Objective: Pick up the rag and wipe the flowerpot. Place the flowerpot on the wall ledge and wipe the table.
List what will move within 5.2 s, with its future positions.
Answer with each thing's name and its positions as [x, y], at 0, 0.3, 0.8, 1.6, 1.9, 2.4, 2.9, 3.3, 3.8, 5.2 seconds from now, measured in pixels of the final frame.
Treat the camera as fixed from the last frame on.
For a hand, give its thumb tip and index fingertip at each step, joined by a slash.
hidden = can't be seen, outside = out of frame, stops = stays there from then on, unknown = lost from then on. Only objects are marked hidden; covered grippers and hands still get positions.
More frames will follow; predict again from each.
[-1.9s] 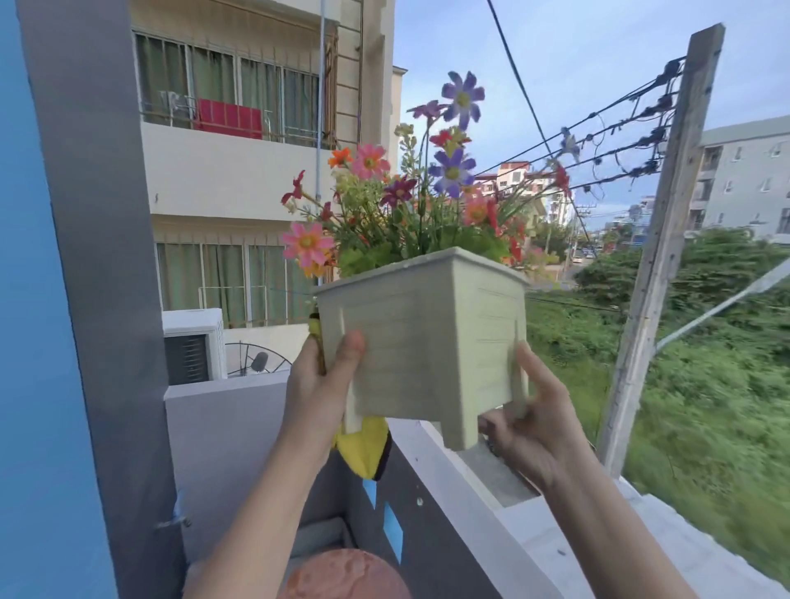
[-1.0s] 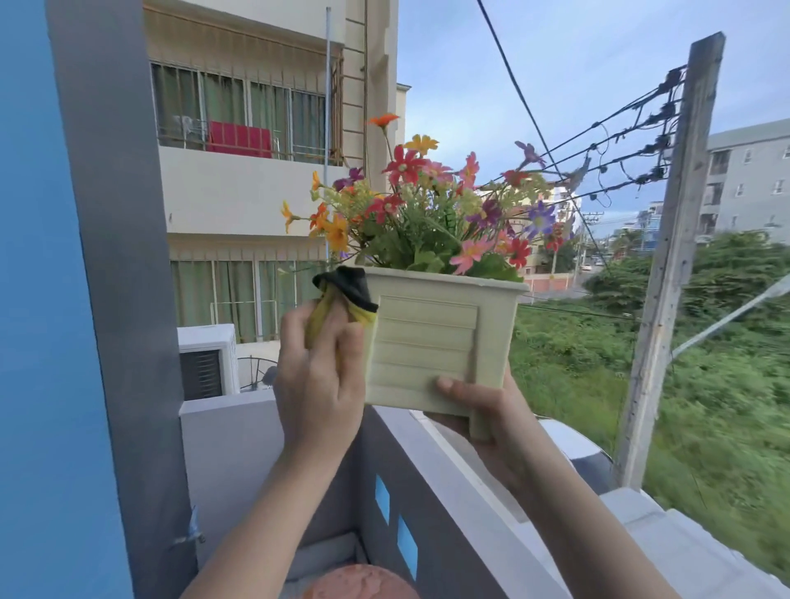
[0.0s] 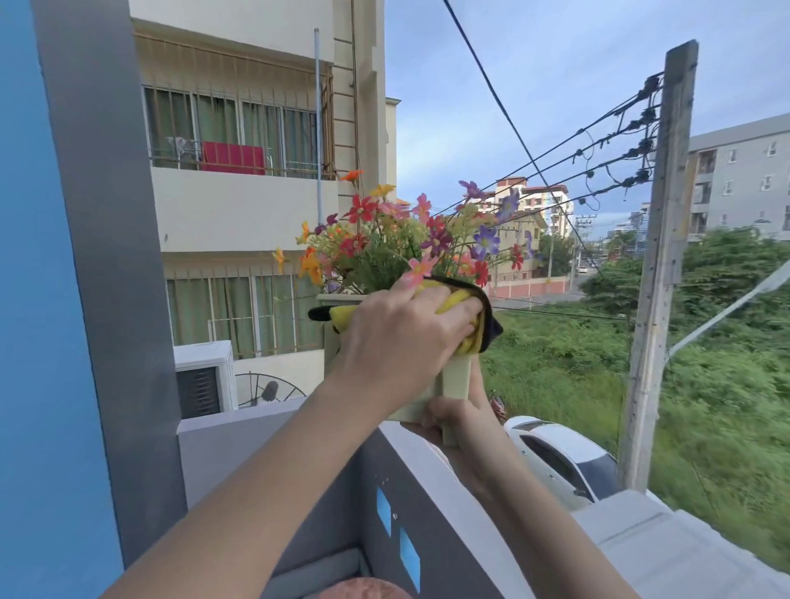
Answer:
cream flowerpot with colorful flowers: [413, 272] [426, 274] [431, 307] [432, 315] [429, 313] [435, 322] [434, 322] [404, 300] [397, 311] [473, 430]
yellow rag with black trim: [454, 316] [423, 298] [376, 337] [370, 404] [383, 358] [369, 371] [342, 441] [326, 440] [335, 408] [394, 559]
left hand: [459, 323]/[461, 302] [427, 304]/[426, 284] [371, 348]/[368, 329] [364, 434]/[391, 409] [407, 384]/[419, 365] [354, 370]/[367, 352] [344, 362]/[357, 374] [341, 366]/[342, 379] [361, 374]/[336, 387] [387, 506]/[396, 522]
right hand: [430, 423]/[434, 333] [444, 413]/[457, 328] [463, 412]/[466, 323] [464, 421]/[468, 333] [458, 439]/[447, 354] [482, 444]/[459, 409] [476, 439]/[456, 396] [485, 367]/[442, 355] [417, 364]/[430, 328] [482, 471]/[490, 453]

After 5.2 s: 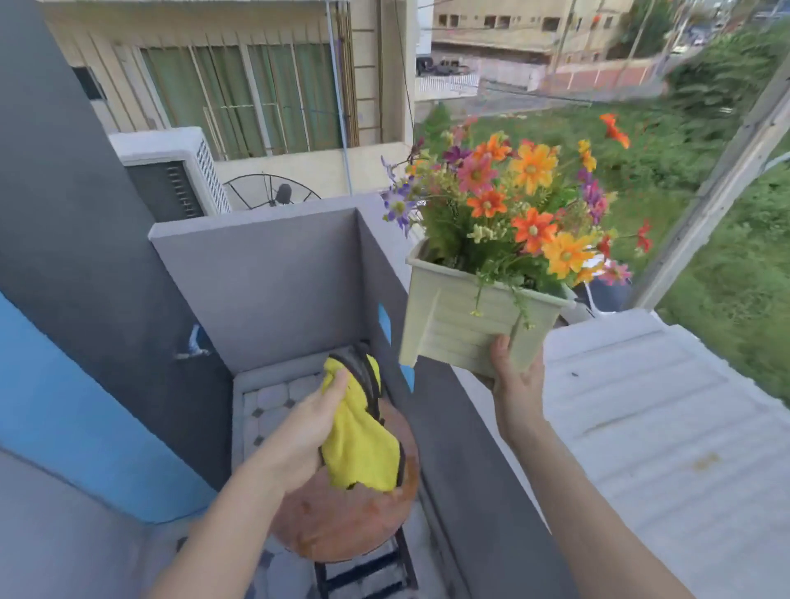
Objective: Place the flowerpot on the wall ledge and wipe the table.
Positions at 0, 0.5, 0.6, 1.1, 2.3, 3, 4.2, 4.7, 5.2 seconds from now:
cream flowerpot with colorful flowers: [494, 272] [483, 325] [484, 323] [489, 329] [489, 332] [491, 335] [494, 335] [488, 333] [487, 335]
yellow rag with black trim: [358, 426] [333, 419] [335, 421] [329, 458] [332, 502] [407, 484] [302, 433] [282, 509] [349, 585]
left hand: [352, 368]/[368, 380] [330, 389]/[322, 419] [322, 391]/[320, 417] [347, 416]/[330, 445] [338, 511]/[345, 481] [417, 488]/[422, 468] [293, 427]/[273, 418] [274, 506]/[243, 509] [344, 556]/[310, 579]
right hand: [495, 332]/[512, 305] [477, 368]/[496, 357] [473, 367]/[491, 359] [482, 371]/[495, 372] [494, 375]/[513, 375] [502, 377]/[508, 387] [506, 377]/[518, 379] stops

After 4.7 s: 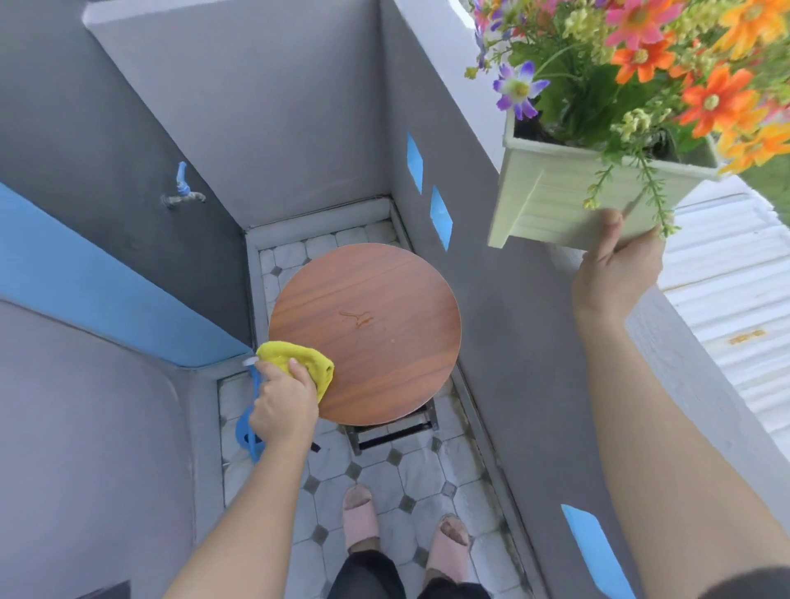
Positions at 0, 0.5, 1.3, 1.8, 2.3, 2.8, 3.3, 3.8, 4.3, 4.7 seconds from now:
yellow rag with black trim: [301, 367] [382, 444] [311, 375] [407, 370] [429, 360] [446, 348] [385, 288] [290, 325] [438, 346] [341, 296]
left hand: [291, 364]/[258, 365] [376, 418]/[338, 434] [297, 330]/[302, 344] [430, 354]/[416, 347] [440, 392]/[424, 385] [448, 374]/[458, 357] [389, 293]/[386, 265] [302, 343]/[285, 319] [434, 386]/[447, 357] [329, 304]/[335, 268]
right hand: [626, 209]/[638, 216] [623, 210]/[636, 215] [623, 203]/[630, 217] [624, 201]/[629, 208] [619, 207]/[621, 218] [619, 213]/[622, 222] [622, 208]/[629, 216] [620, 208]/[632, 214] [620, 206]/[640, 206] [618, 208]/[633, 210]

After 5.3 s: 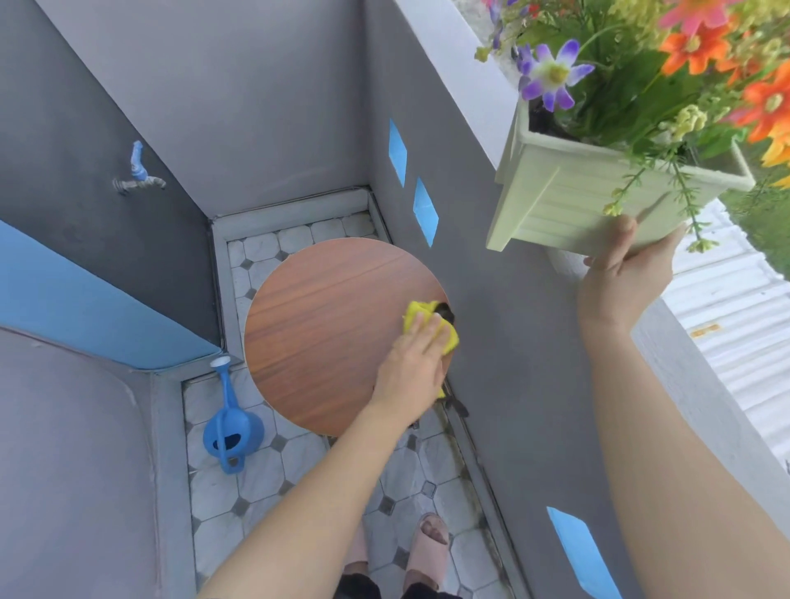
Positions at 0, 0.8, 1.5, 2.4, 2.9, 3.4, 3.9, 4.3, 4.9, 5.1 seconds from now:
cream flowerpot with colorful flowers: [623, 138] [626, 137] [623, 140] [626, 134] [627, 135] [625, 141] [618, 138] [620, 142] [635, 124] [626, 132]
yellow rag with black trim: [431, 331] [373, 349] [259, 350] [432, 350] [297, 335] [424, 310] [363, 314] [452, 357] [284, 331] [255, 313]
left hand: [431, 373]/[441, 337] [374, 371]/[380, 333] [258, 361]/[263, 331] [409, 375]/[437, 355] [291, 357]/[305, 331] [425, 347]/[431, 320] [370, 340]/[362, 312] [421, 387]/[454, 357] [276, 344]/[277, 319] [252, 325]/[241, 303]
right hand: [632, 206]/[653, 210] [635, 208]/[659, 211] [635, 208]/[653, 211] [635, 209]/[639, 220] [635, 214]/[633, 223] [639, 211]/[634, 231] [633, 214]/[644, 210] [637, 214]/[618, 232] [627, 216]/[630, 207] [628, 229]/[613, 226]

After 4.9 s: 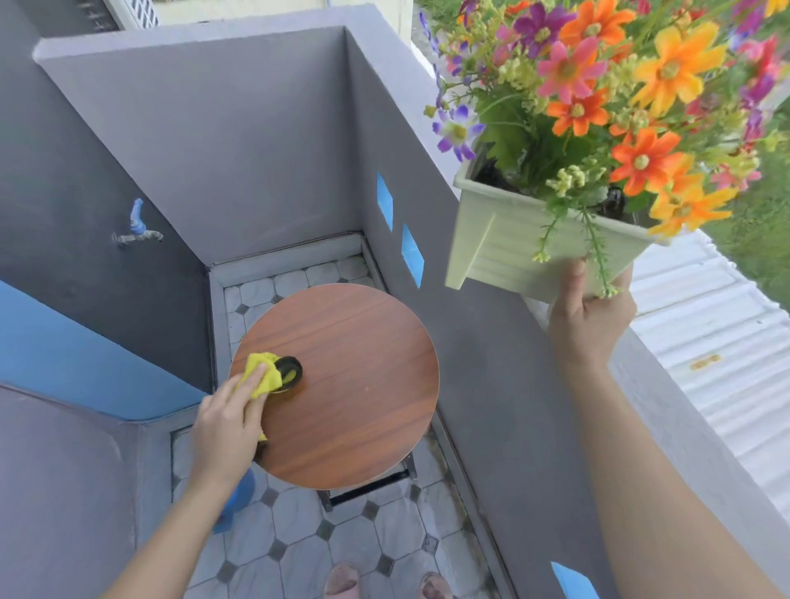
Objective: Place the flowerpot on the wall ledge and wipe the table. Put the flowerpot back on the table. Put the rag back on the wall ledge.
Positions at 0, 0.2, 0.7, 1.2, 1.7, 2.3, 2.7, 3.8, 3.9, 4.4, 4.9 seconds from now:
cream flowerpot with colorful flowers: [568, 179] [561, 186] [382, 250] [290, 351] [290, 371] [297, 382] [298, 393] [295, 371] stops
yellow rag with black trim: [267, 377] [237, 360] [208, 384] [231, 386] [229, 384] [230, 388] [228, 367] outside outside outside outside
left hand: [257, 391]/[259, 365] [234, 372]/[224, 350] [200, 383]/[189, 363] [233, 372]/[211, 346] [231, 374]/[211, 349] [233, 378]/[212, 352] [225, 373]/[225, 356] outside/[13, 554] outside outside unknown
right hand: [583, 257]/[590, 247] [587, 269]/[577, 266] [448, 300]/[444, 279] [361, 366]/[371, 363] [360, 382]/[369, 365] [362, 399]/[379, 418] [362, 409]/[375, 399] [105, 589]/[149, 570] [7, 563]/[60, 560] outside unknown

